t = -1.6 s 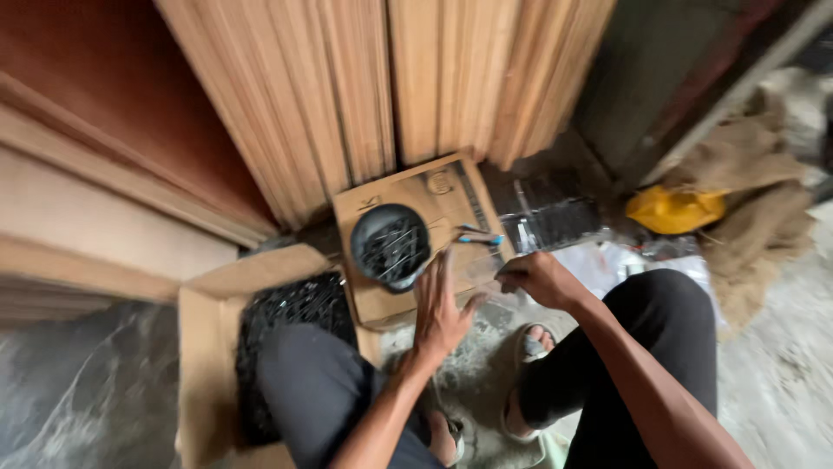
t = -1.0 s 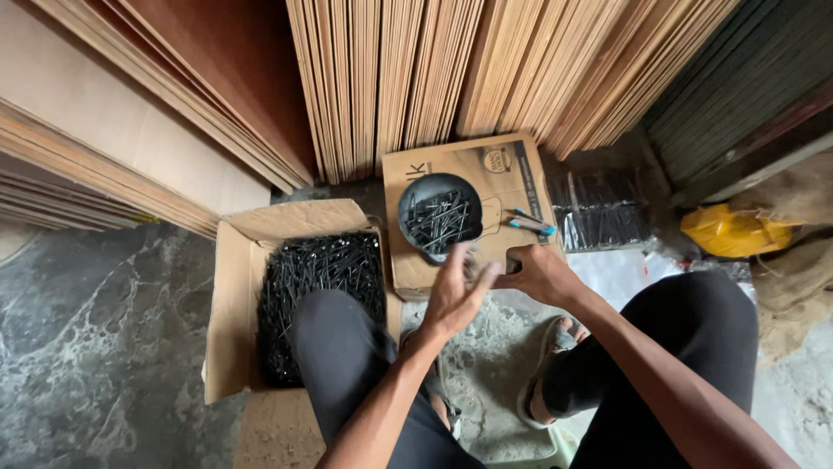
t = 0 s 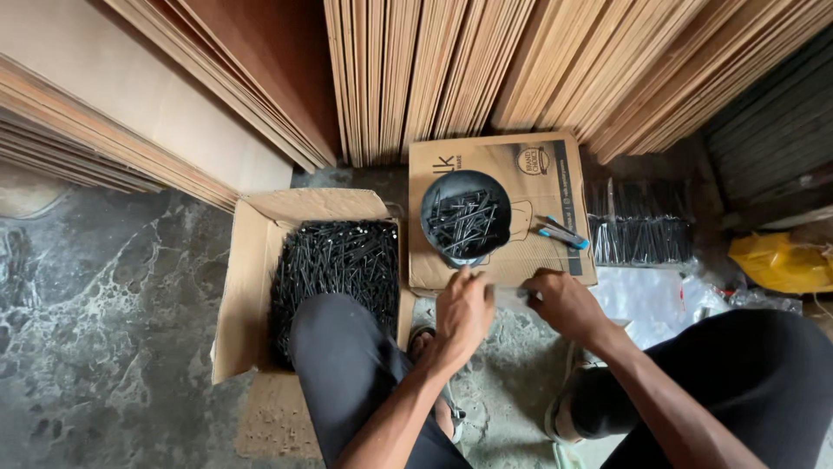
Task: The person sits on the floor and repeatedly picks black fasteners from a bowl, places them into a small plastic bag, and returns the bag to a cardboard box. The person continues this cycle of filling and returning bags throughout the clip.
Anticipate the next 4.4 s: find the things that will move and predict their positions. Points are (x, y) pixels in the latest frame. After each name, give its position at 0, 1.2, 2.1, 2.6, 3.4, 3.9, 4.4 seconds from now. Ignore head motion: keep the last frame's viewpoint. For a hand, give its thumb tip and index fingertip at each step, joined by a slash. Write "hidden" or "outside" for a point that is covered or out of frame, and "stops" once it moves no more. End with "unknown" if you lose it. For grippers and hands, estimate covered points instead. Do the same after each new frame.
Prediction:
small clear plastic bag: (508, 292) (484, 268) (477, 277) (488, 275) (460, 273) (456, 275) (455, 279)
left hand: (490, 289)/(491, 293) (448, 262)/(446, 272) (458, 276)/(458, 273) (465, 288)/(464, 276) (428, 274)/(431, 275) stops
right hand: (526, 302)/(521, 294) (517, 256)/(512, 264) (493, 285)/(499, 282) (513, 283)/(514, 269) (480, 252)/(485, 248) (463, 253)/(458, 241) (452, 255)/(468, 248)

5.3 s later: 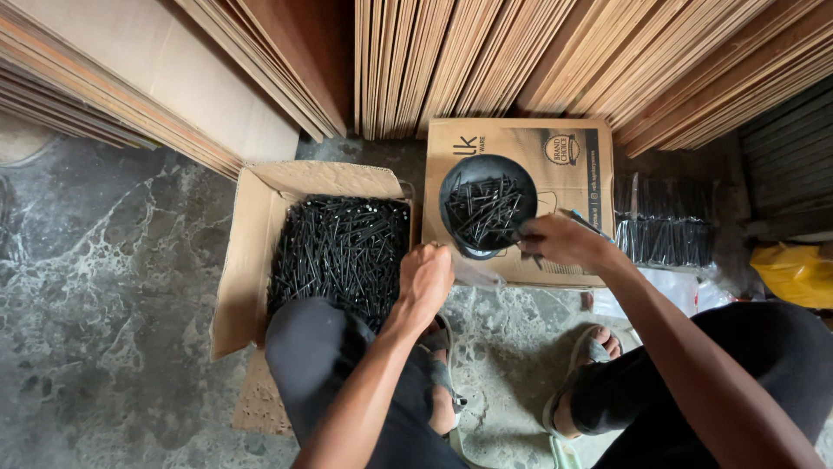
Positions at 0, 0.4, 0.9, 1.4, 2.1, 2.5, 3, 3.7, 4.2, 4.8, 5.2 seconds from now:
small clear plastic bag: (476, 272) (486, 273) (494, 275) (506, 280) (491, 261) (493, 262) (495, 255) (501, 264) stops
bunch of black nails: (527, 250) (528, 258) (506, 275) (512, 278) (494, 253) hidden hidden hidden hidden hidden hidden
left hand: (444, 267)/(443, 267) (461, 266)/(460, 261) (474, 262)/(479, 246) (485, 265)/(492, 244) (482, 253)/(478, 256) (480, 257)/(483, 261) (476, 260)/(487, 248) (460, 266)/(470, 262) (463, 261)/(468, 254) (463, 265)/(465, 263) (466, 253)/(470, 253)
right hand: (523, 246)/(520, 251) (537, 269)/(524, 257) (514, 283)/(502, 289) (508, 274)/(498, 274) (501, 264)/(499, 260) (511, 265)/(505, 267) (512, 269)/(509, 266) (513, 217)/(508, 212) (508, 213)/(499, 206) (505, 210)/(499, 205) (511, 212)/(513, 211)

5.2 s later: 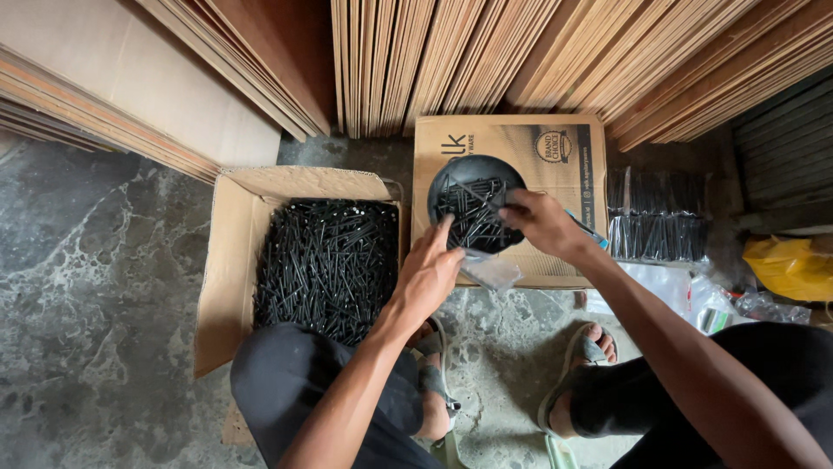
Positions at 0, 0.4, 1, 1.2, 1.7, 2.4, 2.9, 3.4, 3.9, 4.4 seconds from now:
small clear plastic bag: (489, 270) (491, 267) (501, 269) (497, 267) (489, 266) (481, 266) (480, 267) (476, 266) stops
bunch of black nails: (501, 208) (506, 241) (485, 235) (492, 221) (492, 242) (485, 249) hidden hidden hidden hidden
left hand: (455, 261)/(459, 261) (457, 262)/(459, 254) (471, 263)/(476, 260) (465, 261)/(469, 259) (460, 261)/(464, 262) (454, 262)/(458, 269) (449, 272)/(462, 261) (444, 267)/(456, 264) (448, 270)/(441, 276) (448, 267)/(439, 278)
right hand: (502, 216)/(504, 214) (505, 239)/(496, 240) (481, 238)/(479, 240) (491, 226)/(485, 225) (494, 243)/(491, 235) (496, 278)/(496, 264) (505, 276)/(500, 272) (501, 272)/(504, 276) (497, 283)/(501, 281) (486, 230)/(479, 222)

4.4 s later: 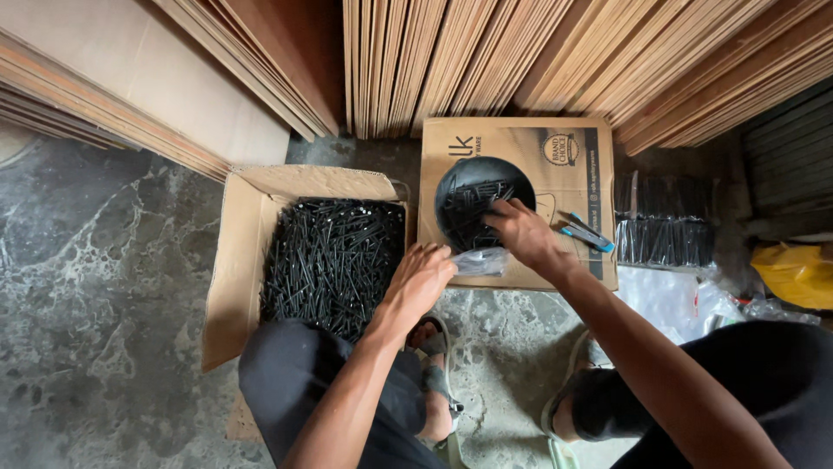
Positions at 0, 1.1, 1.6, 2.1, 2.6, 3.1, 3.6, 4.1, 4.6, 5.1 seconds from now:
bunch of black nails: hidden hidden hidden hidden hidden (479, 203) (490, 255) (474, 257) hidden hidden
left hand: (455, 267)/(446, 278) (461, 269)/(449, 280) (458, 270)/(445, 283) (459, 271)/(447, 278) (452, 267)/(446, 276) (456, 268)/(451, 268) (458, 269)/(450, 265) (459, 262)/(454, 262) (455, 259)/(452, 259) (464, 264)/(466, 263)
right hand: (493, 231)/(487, 223) (488, 224)/(489, 218) (490, 226)/(493, 218) (481, 230)/(480, 223) (480, 225)/(476, 214) (485, 224)/(479, 220) (513, 261)/(516, 255) (487, 259)/(489, 262) (489, 286)/(495, 266) (513, 277)/(514, 278)

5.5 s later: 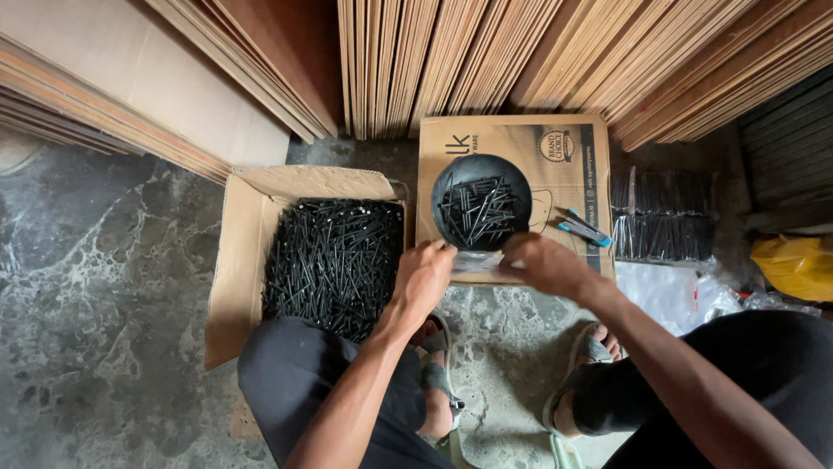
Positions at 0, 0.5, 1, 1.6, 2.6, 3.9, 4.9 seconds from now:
bunch of black nails: hidden hidden (508, 218) (490, 255) hidden hidden hidden
bunch of black nails: hidden hidden hidden hidden hidden (514, 222) (476, 253)
right hand: (500, 270)/(500, 275) (496, 228)/(495, 225) (526, 230)/(527, 228) (513, 259)/(511, 249) (497, 277)/(504, 270) (543, 227)/(542, 232) (482, 266)/(490, 262)

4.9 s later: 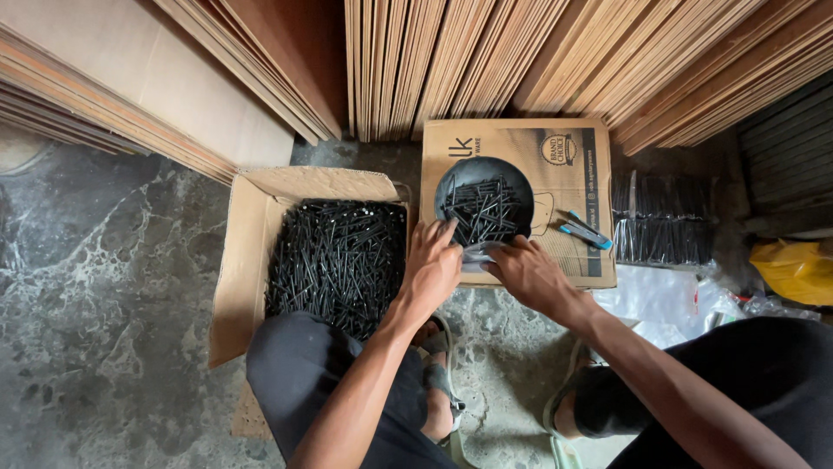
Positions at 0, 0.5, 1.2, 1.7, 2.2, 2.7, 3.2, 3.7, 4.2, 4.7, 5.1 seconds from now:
bunch of black nails: hidden hidden hidden hidden (496, 210) (489, 210) (493, 249) (477, 255) hidden hidden hidden
right hand: (485, 267)/(493, 263) (496, 263)/(502, 264) (494, 221)/(489, 221) (498, 205)/(493, 207) (503, 217)/(503, 214) (499, 220)/(502, 217) (512, 251)/(511, 248) (491, 261)/(493, 262) (499, 270)/(505, 272) (502, 260)/(498, 263) (503, 229)/(501, 223)

